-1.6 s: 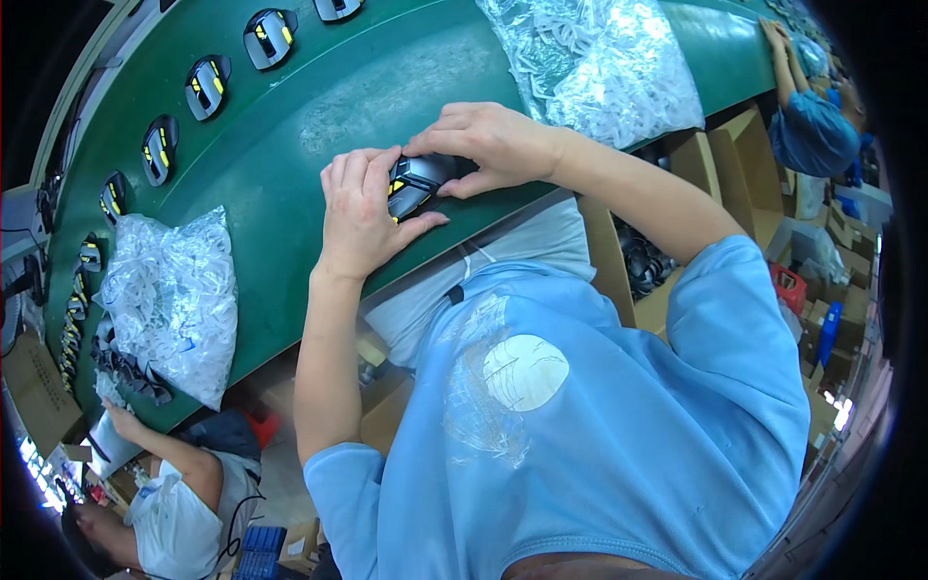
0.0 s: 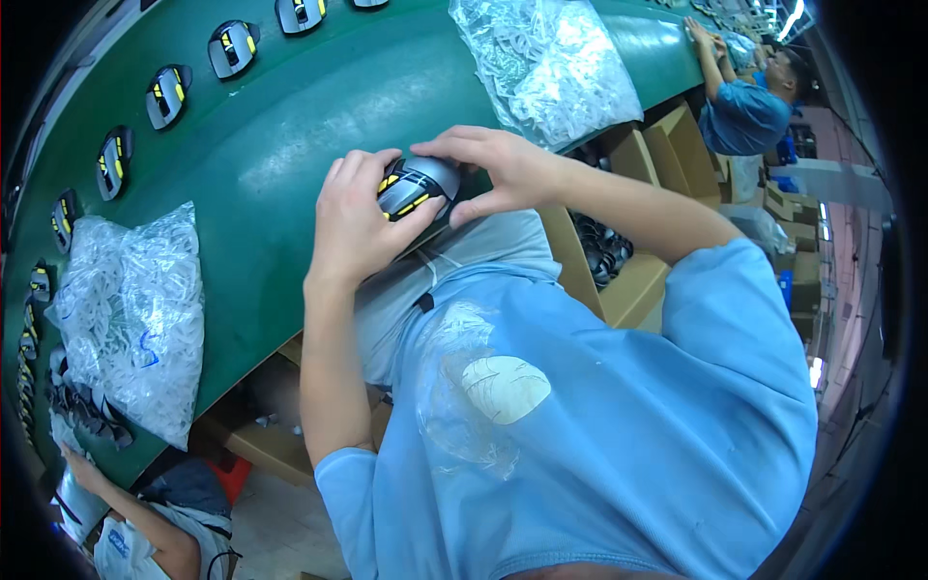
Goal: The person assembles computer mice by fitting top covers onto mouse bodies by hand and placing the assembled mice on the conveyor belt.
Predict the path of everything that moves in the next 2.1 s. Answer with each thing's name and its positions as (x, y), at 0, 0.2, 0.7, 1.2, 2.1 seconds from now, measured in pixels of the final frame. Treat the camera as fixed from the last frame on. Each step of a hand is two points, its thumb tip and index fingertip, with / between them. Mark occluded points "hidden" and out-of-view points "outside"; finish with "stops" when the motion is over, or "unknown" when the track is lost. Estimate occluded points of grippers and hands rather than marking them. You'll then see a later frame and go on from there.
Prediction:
grey and black mouse shell with yellow accents: (418, 188) (421, 217) (467, 275) (496, 297) (468, 222)
left hand: (422, 193)/(392, 151) (412, 208)/(418, 199) (402, 258)/(458, 229) (442, 282)/(501, 275) (460, 251)/(431, 179)
right hand: (448, 210)/(411, 146) (442, 217)/(414, 169) (515, 316)/(429, 219) (543, 333)/(474, 250) (511, 245)/(453, 174)

